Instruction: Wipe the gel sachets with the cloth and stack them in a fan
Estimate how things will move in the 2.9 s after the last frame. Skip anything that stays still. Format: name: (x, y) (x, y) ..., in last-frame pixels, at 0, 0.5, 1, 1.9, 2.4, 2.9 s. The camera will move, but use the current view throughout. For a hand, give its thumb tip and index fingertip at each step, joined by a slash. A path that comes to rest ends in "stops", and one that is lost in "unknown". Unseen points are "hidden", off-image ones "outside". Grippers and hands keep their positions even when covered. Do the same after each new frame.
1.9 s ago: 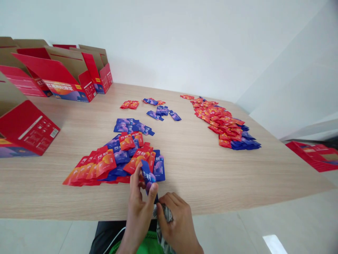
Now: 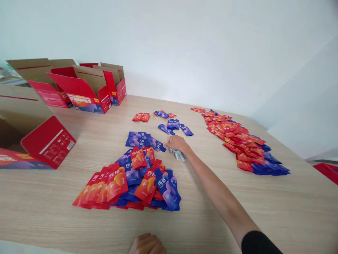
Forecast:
grey striped cloth: (177, 153) (174, 158) (194, 157) (218, 250) outside outside
blue gel sachet: (157, 145) (156, 144) (177, 143) outside (160, 223) (161, 223)
right hand: (165, 144)/(168, 142) (163, 149)/(165, 145) (181, 146)/(181, 148) (210, 236)/(206, 239) outside (180, 253)/outside

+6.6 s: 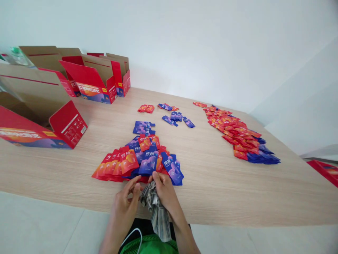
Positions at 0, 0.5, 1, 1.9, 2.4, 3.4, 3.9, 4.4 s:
grey striped cloth: (157, 208) (160, 217) (235, 218) (166, 138) (166, 135) (206, 188) (189, 208) (192, 213)
blue gel sachet: (149, 130) (149, 130) (149, 130) (149, 129) (151, 124) (189, 209) (176, 195) (179, 200)
left hand: (141, 182)/(142, 180) (139, 183)/(142, 181) (163, 205)/(162, 222) unknown
right hand: (153, 169)/(146, 184) (147, 175)/(143, 197) (214, 178)/(212, 190) (154, 131)/(156, 128) (155, 125)/(157, 125) (196, 188)/(196, 187) (201, 181)/(193, 187) (188, 187)/(186, 191)

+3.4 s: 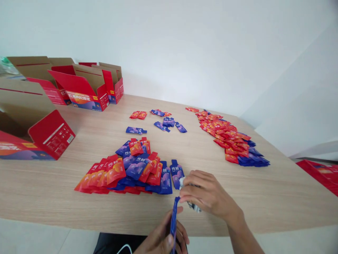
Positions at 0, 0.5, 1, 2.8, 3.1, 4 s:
grey striped cloth: (190, 198) (174, 221) (177, 226) (175, 233) (178, 238) (186, 228)
blue gel sachet: (174, 222) (163, 206) (166, 212) (164, 215) (132, 179) (130, 164)
left hand: (169, 240)/(182, 210) (156, 212)/(163, 203) (160, 230)/(162, 208) (165, 230)/(173, 214) (138, 183)/(129, 169) (133, 164)/(124, 160)
right hand: (179, 199)/(181, 197) (187, 190)/(180, 197) (173, 198)/(172, 201) (181, 212)/(177, 219) (182, 217)/(178, 221) (190, 209)/(188, 213)

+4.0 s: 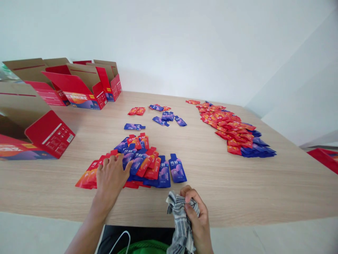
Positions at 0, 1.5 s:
grey striped cloth: (181, 220) (193, 135)
left hand: (129, 160)/(121, 156) (161, 216)/(167, 222)
right hand: (186, 202)/(184, 205) (186, 126)/(188, 124)

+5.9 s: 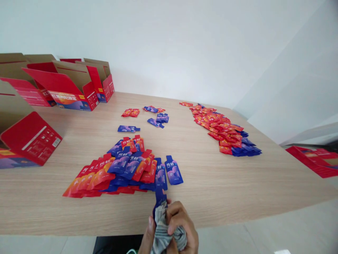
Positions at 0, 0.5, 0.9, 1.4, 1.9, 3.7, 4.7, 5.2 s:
grey striped cloth: (166, 231) (168, 228) (167, 231) (171, 237) (189, 155) (179, 129) (180, 170) (161, 212)
blue gel sachet: (152, 210) (155, 208) (158, 207) (153, 209) (169, 138) (148, 143) stops
blue gel sachet: (155, 123) (155, 123) (155, 123) (155, 123) (155, 123) (157, 123) (162, 214) (160, 210)
right hand: (170, 229)/(165, 236) (169, 220)/(169, 227) (168, 221)/(167, 228) (157, 221)/(158, 229) (172, 137)/(178, 145) (163, 128)/(165, 124) (169, 188)/(166, 194) (168, 213)/(162, 207)

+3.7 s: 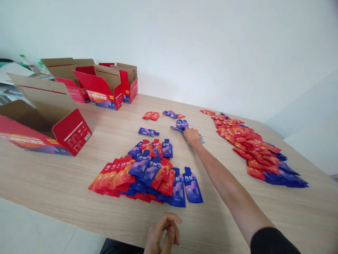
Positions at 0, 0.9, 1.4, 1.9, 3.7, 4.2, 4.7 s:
grey striped cloth: (200, 139) (210, 192) (188, 240) (195, 239) (193, 253) outside outside
blue gel sachet: (177, 129) (196, 248) (189, 238) (184, 231) (181, 231) hidden hidden
left hand: (172, 225)/(180, 225) (184, 245)/(193, 232) unknown
right hand: (182, 135)/(185, 131) (196, 211)/(193, 217) (199, 245)/(188, 233) (205, 226)/(201, 226) (194, 231)/(186, 223) (188, 237)/(183, 234) outside

